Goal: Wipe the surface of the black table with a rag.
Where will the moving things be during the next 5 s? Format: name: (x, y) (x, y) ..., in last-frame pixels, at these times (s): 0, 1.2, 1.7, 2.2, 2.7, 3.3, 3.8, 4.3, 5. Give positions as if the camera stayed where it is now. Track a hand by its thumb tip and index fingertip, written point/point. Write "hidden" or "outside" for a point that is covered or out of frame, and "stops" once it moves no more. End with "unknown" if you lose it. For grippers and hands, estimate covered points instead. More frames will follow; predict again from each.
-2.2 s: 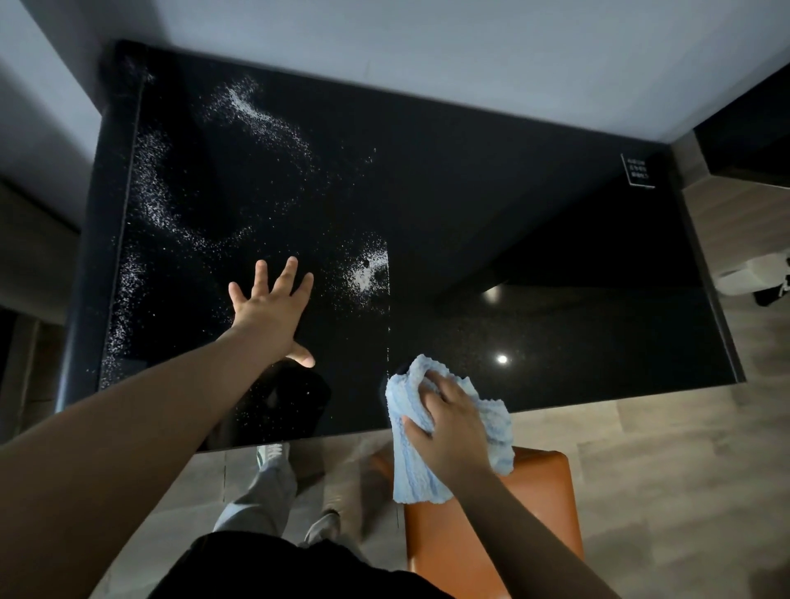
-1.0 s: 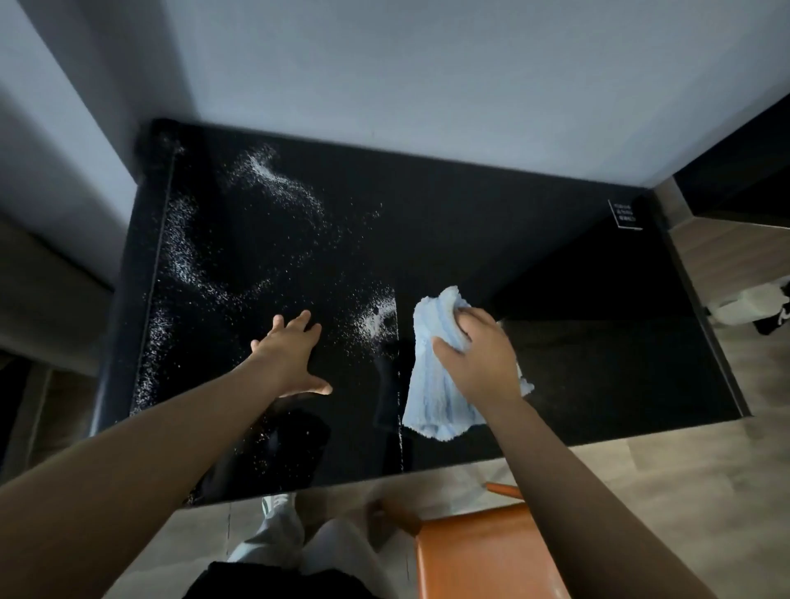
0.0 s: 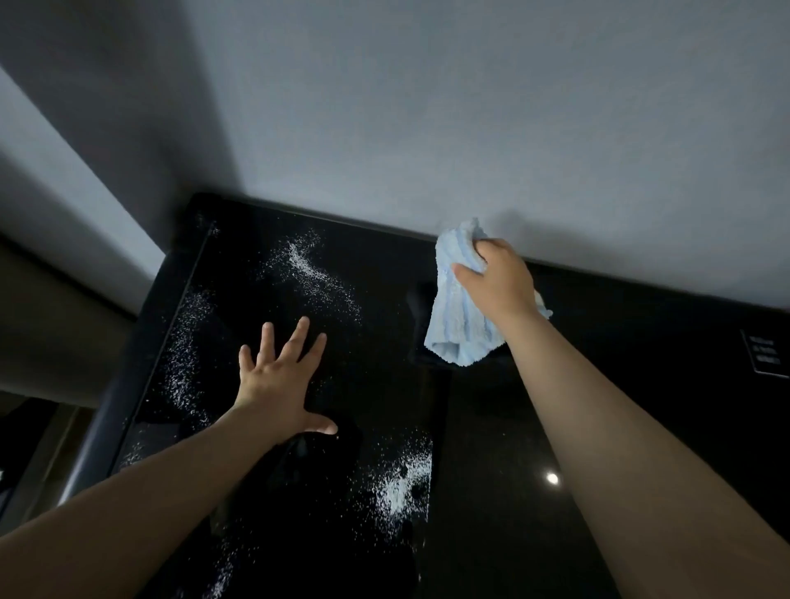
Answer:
light blue rag: (472, 296) (460, 326) (461, 371) (460, 416) (456, 473) (451, 557) outside outside outside
left hand: (340, 427)/(319, 328) (339, 426)/(321, 327) (339, 428)/(322, 328) (334, 459)/(320, 365) (296, 576)/(294, 440) (294, 576)/(298, 438) (294, 576)/(297, 441) outside/(266, 535) outside
right hand: (460, 263)/(470, 267) (425, 299)/(437, 283) (422, 339)/(436, 316) (418, 384)/(435, 354) (412, 440)/(431, 404) (407, 517)/(428, 479) (397, 595)/(420, 547) outside outside

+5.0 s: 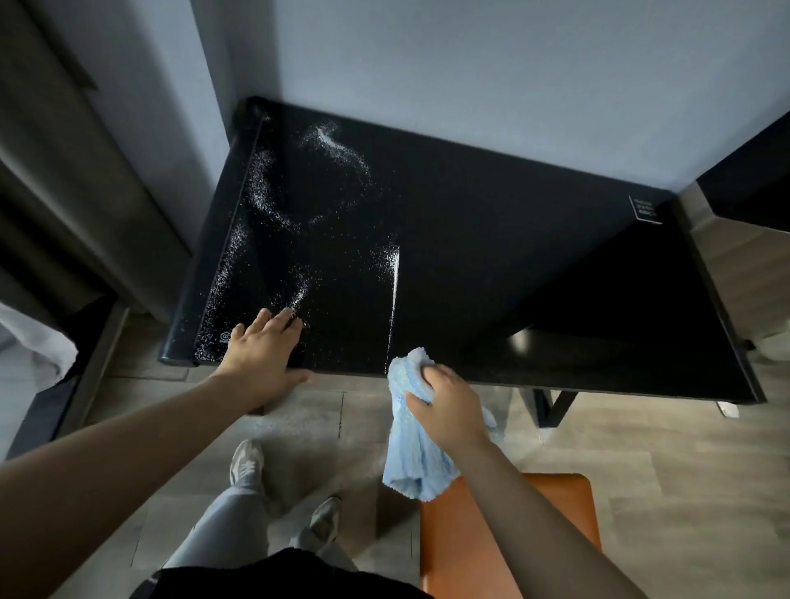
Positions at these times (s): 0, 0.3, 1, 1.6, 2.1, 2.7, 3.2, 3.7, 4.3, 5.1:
light blue rag: (425, 427) (402, 355) (417, 214) (422, 148) (415, 160) (418, 171) (418, 186) (417, 206) (417, 229) (412, 264)
left hand: (316, 369)/(299, 311) (296, 332)/(279, 275) (290, 236)/(284, 196) (329, 213)/(313, 161) (328, 231)/(315, 176) (329, 230)/(315, 175) (329, 229)/(316, 175) (330, 226)/(316, 175) (322, 269)/(313, 211) (312, 281)/(309, 219)
right hand: (410, 391)/(418, 381) (397, 316)/(420, 263) (411, 178)/(420, 176) (408, 121)/(410, 119) (391, 136)/(396, 126) (391, 151)/(397, 139) (391, 167)/(397, 155) (389, 187)/(395, 173) (388, 214)/(394, 198) (384, 245)/(393, 229)

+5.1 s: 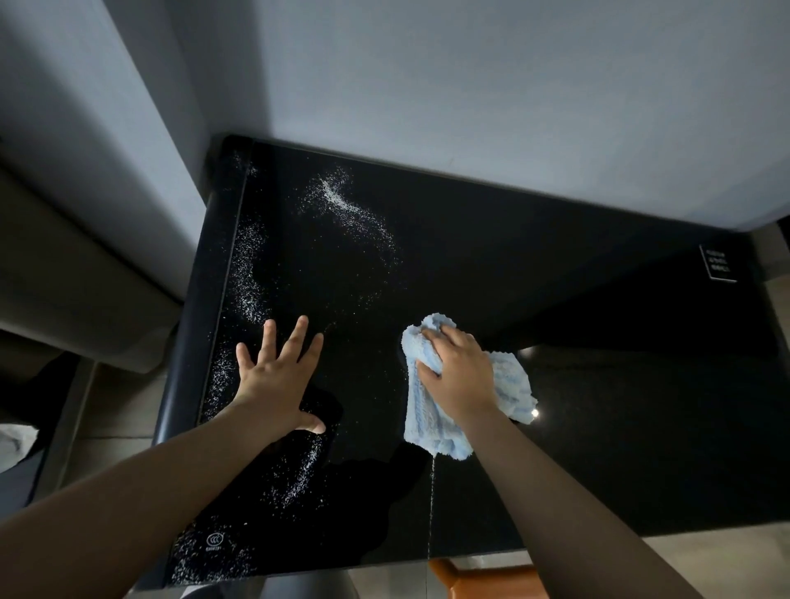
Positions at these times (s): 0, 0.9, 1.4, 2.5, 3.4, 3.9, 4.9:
light blue rag: (457, 389) (455, 475) (449, 541) outside (451, 574) (442, 353) (416, 208)
left hand: (327, 430)/(318, 330) (305, 508)/(305, 388) (293, 522)/(303, 389) (298, 512)/(307, 387) (286, 490)/(286, 380) (284, 380)/(270, 303) (299, 361)/(282, 260)
right hand: (419, 361)/(428, 330) (414, 444)/(424, 405) (411, 509)/(425, 464) (410, 585)/(423, 535) (438, 513)/(443, 483) (432, 311)/(436, 284) (395, 175)/(399, 152)

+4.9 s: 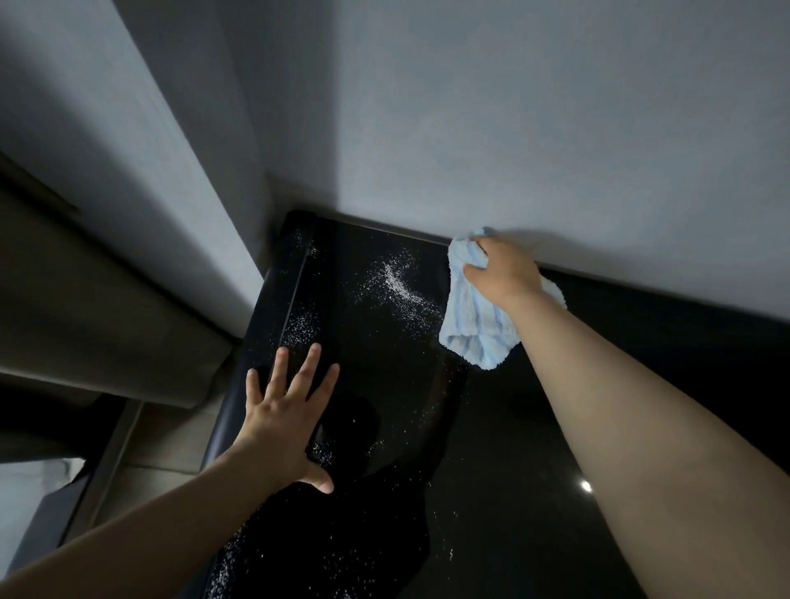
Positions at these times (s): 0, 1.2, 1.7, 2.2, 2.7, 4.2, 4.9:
light blue rag: (488, 301) (488, 337) (489, 370) (486, 410) (482, 466) outside outside
left hand: (336, 490)/(331, 359) (337, 491)/(329, 356) (335, 493)/(334, 359) (332, 492)/(334, 359) (337, 487)/(330, 366) outside/(297, 479) outside/(299, 478)
right hand: (468, 264)/(474, 236) (457, 301)/(468, 270) (452, 333)/(465, 299) (448, 371)/(463, 334) (443, 425)/(459, 384) outside/(435, 578) outside

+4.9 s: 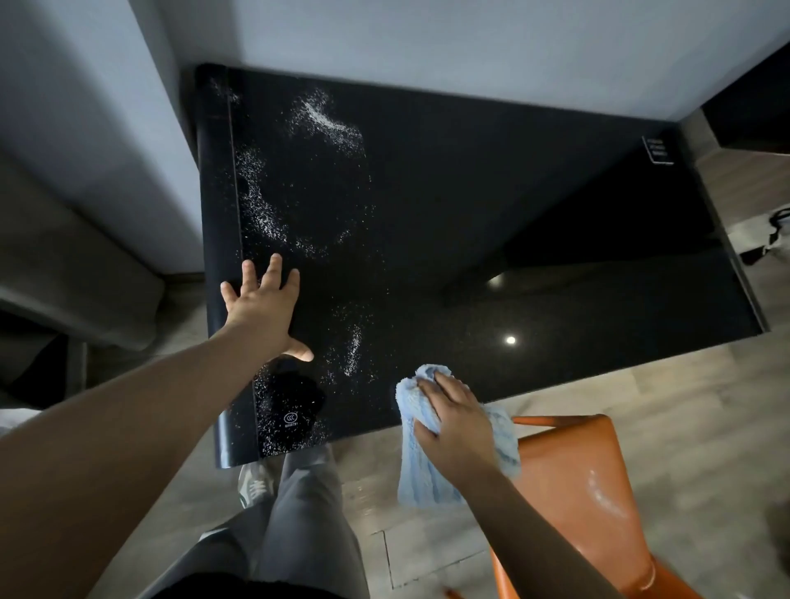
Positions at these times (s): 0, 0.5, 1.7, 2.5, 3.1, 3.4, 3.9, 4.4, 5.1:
light blue rag: (447, 437) (450, 484) (379, 125) (363, 127) (375, 154) (380, 173) (389, 203) (394, 233) (406, 312)
left hand: (313, 360)/(294, 267) (314, 359)/(294, 264) (299, 243)/(251, 168) (302, 251)/(248, 172) (300, 250)/(248, 170) (300, 250)/(248, 171) (299, 251)/(249, 172) (297, 280)/(272, 212) (292, 359)/(268, 272)
right hand: (417, 418)/(421, 378) (423, 453)/(427, 412) (356, 84)/(358, 61) (332, 95)/(337, 69) (339, 128)/(341, 103) (343, 149)/(347, 124) (349, 180)/(354, 152) (356, 215)/(360, 188) (368, 296)/(373, 263)

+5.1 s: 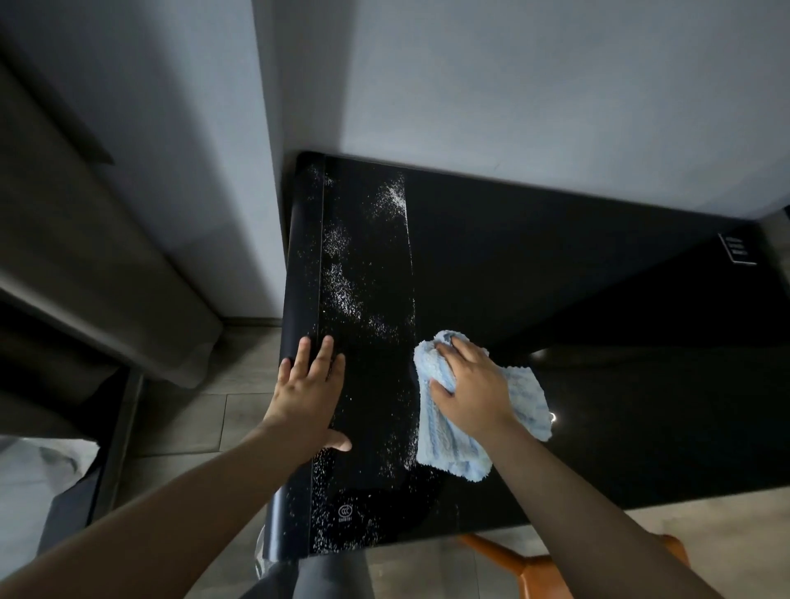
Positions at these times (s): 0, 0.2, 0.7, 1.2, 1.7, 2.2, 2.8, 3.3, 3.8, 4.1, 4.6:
light blue rag: (472, 405) (472, 430) (475, 493) (473, 566) (481, 587) (470, 377) (432, 212) (406, 198) (411, 216) (415, 240) (423, 285)
left hand: (353, 443)/(340, 349) (351, 445)/(340, 348) (349, 444)/(340, 347) (351, 443)/(341, 347) (352, 443)/(342, 346) (354, 408)/(337, 337) (346, 324)/(326, 258) (347, 328)/(322, 259) (347, 325)/(321, 256) (347, 326)/(321, 259) (344, 332)/(320, 261)
right hand: (434, 382)/(441, 347) (433, 404)/(441, 367) (434, 462)/(443, 415) (437, 538)/(446, 487) (457, 543)/(462, 490) (459, 339)/(474, 292) (414, 178)/(423, 155) (380, 167)/(387, 154) (380, 188)/(389, 166) (381, 213)/(389, 191) (385, 260)/(393, 233)

